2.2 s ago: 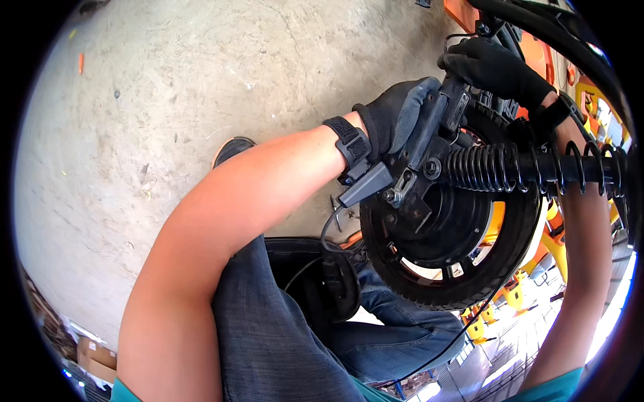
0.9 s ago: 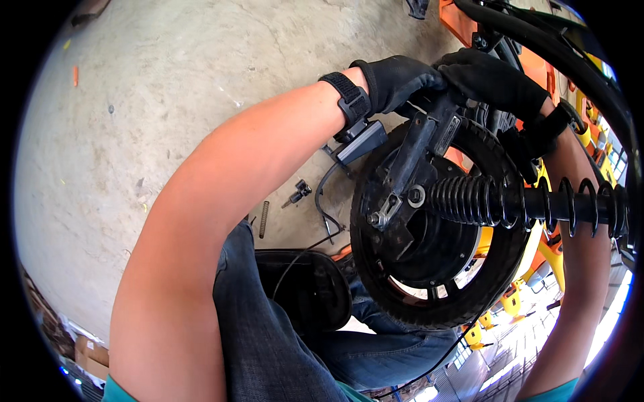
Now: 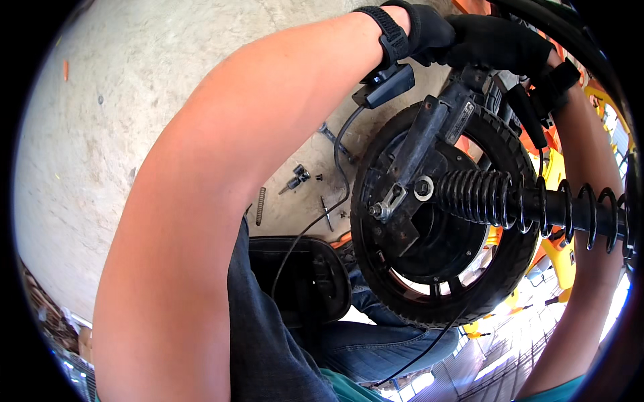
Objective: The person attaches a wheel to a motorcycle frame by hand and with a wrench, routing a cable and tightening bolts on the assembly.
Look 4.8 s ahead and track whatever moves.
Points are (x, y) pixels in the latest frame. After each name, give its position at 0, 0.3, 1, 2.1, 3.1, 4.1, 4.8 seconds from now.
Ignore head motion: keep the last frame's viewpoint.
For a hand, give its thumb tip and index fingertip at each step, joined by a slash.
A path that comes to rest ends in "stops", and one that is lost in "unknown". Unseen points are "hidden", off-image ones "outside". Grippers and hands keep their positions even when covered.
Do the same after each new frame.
thin black brake cable: hidden hidden (448, 80) (456, 91) (449, 78) (451, 82) (465, 94)
left hand: (458, 37)/(450, 44) (450, 32)/(446, 47) (427, 137)/(439, 139) (423, 146)/(439, 143) (424, 141)/(430, 136) (425, 147)/(431, 141) (428, 159)/(437, 154)
right hand: (450, 57)/(442, 44) (471, 64)/(467, 41) (464, 55)/(462, 42) (482, 67)/(472, 54) (478, 72)/(463, 52) (475, 71)/(466, 58) (490, 81)/(486, 71)

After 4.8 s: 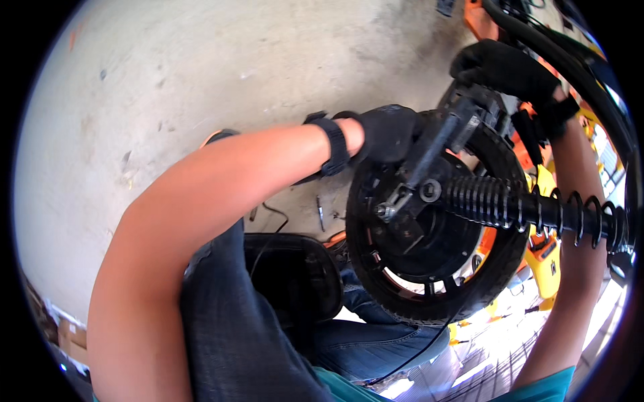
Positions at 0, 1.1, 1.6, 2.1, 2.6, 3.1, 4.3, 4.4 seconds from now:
thin black brake cable: (448, 92) (435, 80) (438, 83) (441, 84) (441, 81) (443, 82) (440, 77) (447, 80)
left hand: (414, 155)/(421, 150) (392, 150)/(392, 146) (412, 138)/(412, 138) (406, 141)/(404, 143) (413, 154)/(405, 145) (409, 155)/(399, 150) (421, 139)/(416, 134) (423, 138)/(420, 134)
right hand: (470, 81)/(466, 71) (455, 60)/(454, 62) (458, 65)/(459, 66) (461, 65)/(457, 58) (463, 66)/(457, 59) (463, 67)/(455, 59) (460, 68)/(453, 60) (472, 73)/(463, 64)

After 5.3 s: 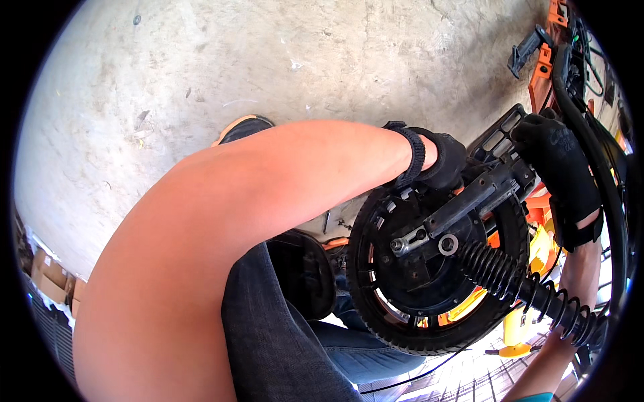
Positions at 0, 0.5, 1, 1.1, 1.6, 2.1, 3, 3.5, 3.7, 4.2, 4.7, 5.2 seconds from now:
thin black brake cable: (500, 145) (504, 149) (502, 150) (503, 155) (501, 154) (500, 149) (533, 122) (517, 107) (520, 115) (518, 113) (519, 114) (527, 121)
left hand: (456, 183)/(443, 175) (447, 185)/(444, 179) (453, 189)/(452, 183) (452, 190)/(449, 183) (451, 196)/(449, 187) (451, 196)/(448, 185) (435, 189)/(437, 182) (432, 157)/(437, 157) (431, 162)/(439, 161) (423, 166)/(438, 158) (428, 175)/(437, 162) (427, 180)/(433, 171)
right hand: (528, 147)/(523, 140) (527, 146)/(525, 142) (524, 144)/(525, 140) (522, 150)/(524, 144) (520, 143)/(527, 141) (508, 119)/(514, 117) (554, 191)/(557, 169) (474, 334)/(500, 315) (429, 335)/(469, 328) (439, 329)/(470, 327) stops

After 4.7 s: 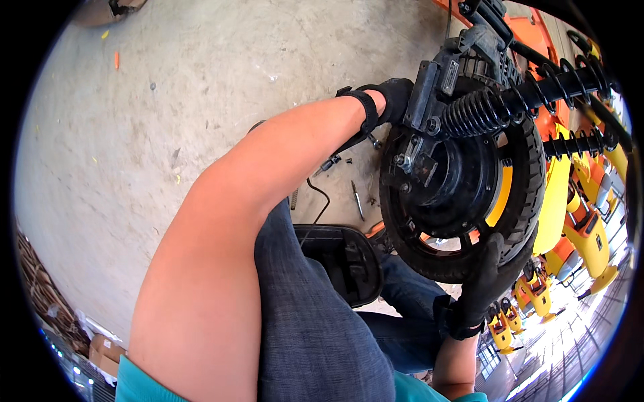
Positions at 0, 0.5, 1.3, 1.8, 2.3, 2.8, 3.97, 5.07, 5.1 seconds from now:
thin black brake cable: (448, 28) (450, 24) (447, 23) (447, 25) (444, 27) (446, 28) (430, 35) hidden hidden
left hand: (417, 120)/(419, 108) (414, 121)/(416, 113) (410, 121)/(410, 113) (406, 122)/(409, 117) (406, 128)/(414, 117) (411, 128)/(418, 118) (435, 13)/(443, 23) (398, 133)/(405, 131) (398, 132)/(405, 130)
right hand: (501, 238)/(528, 225) (501, 239)/(529, 228) (500, 238)/(526, 224) (492, 241)/(529, 226) (488, 242)/(528, 228) (485, 244)/(526, 228) (483, 248)/(525, 227) (495, 234)/(530, 221) (495, 233)/(531, 221)

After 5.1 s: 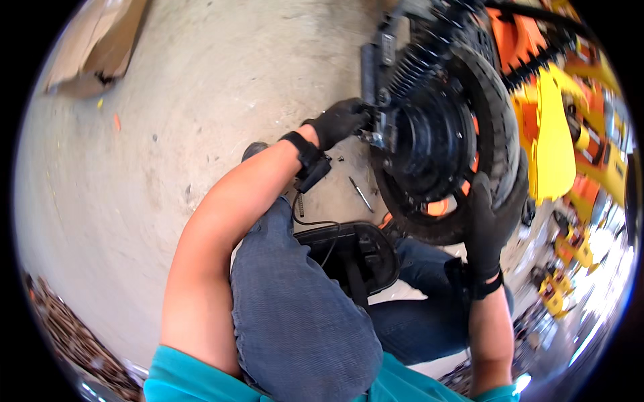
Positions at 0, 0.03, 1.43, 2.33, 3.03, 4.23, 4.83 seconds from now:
left hand: (376, 120)/(383, 117) (375, 120)/(382, 116) (379, 127)/(380, 128) (390, 97)/(386, 89) (393, 104)/(394, 92) (385, 108)/(388, 101) (379, 92)/(382, 93)
right hand: (485, 179)/(521, 156) (484, 179)/(522, 156) (494, 183)/(522, 160) (495, 180)/(523, 160) (490, 181)/(521, 158) (496, 179)/(520, 161) (498, 183)/(523, 161)

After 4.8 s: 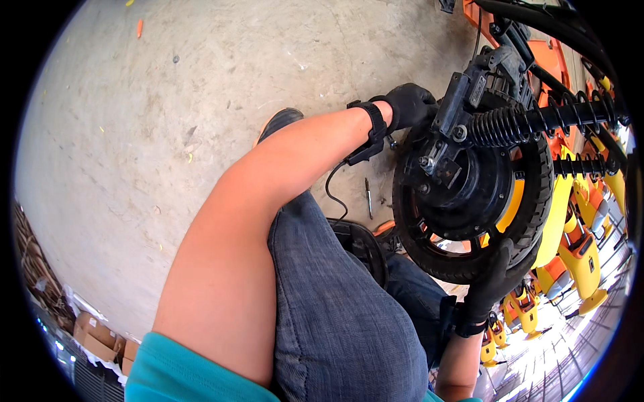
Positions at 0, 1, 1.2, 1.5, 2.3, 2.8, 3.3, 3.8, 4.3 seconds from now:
left hand: (433, 111)/(432, 111) (438, 122)/(435, 112) (433, 122)/(435, 113) (431, 121)/(430, 114) (401, 152)/(409, 146) (408, 159)/(402, 157) (413, 157)/(409, 162) (408, 155)/(400, 160) (375, 155)/(372, 151)

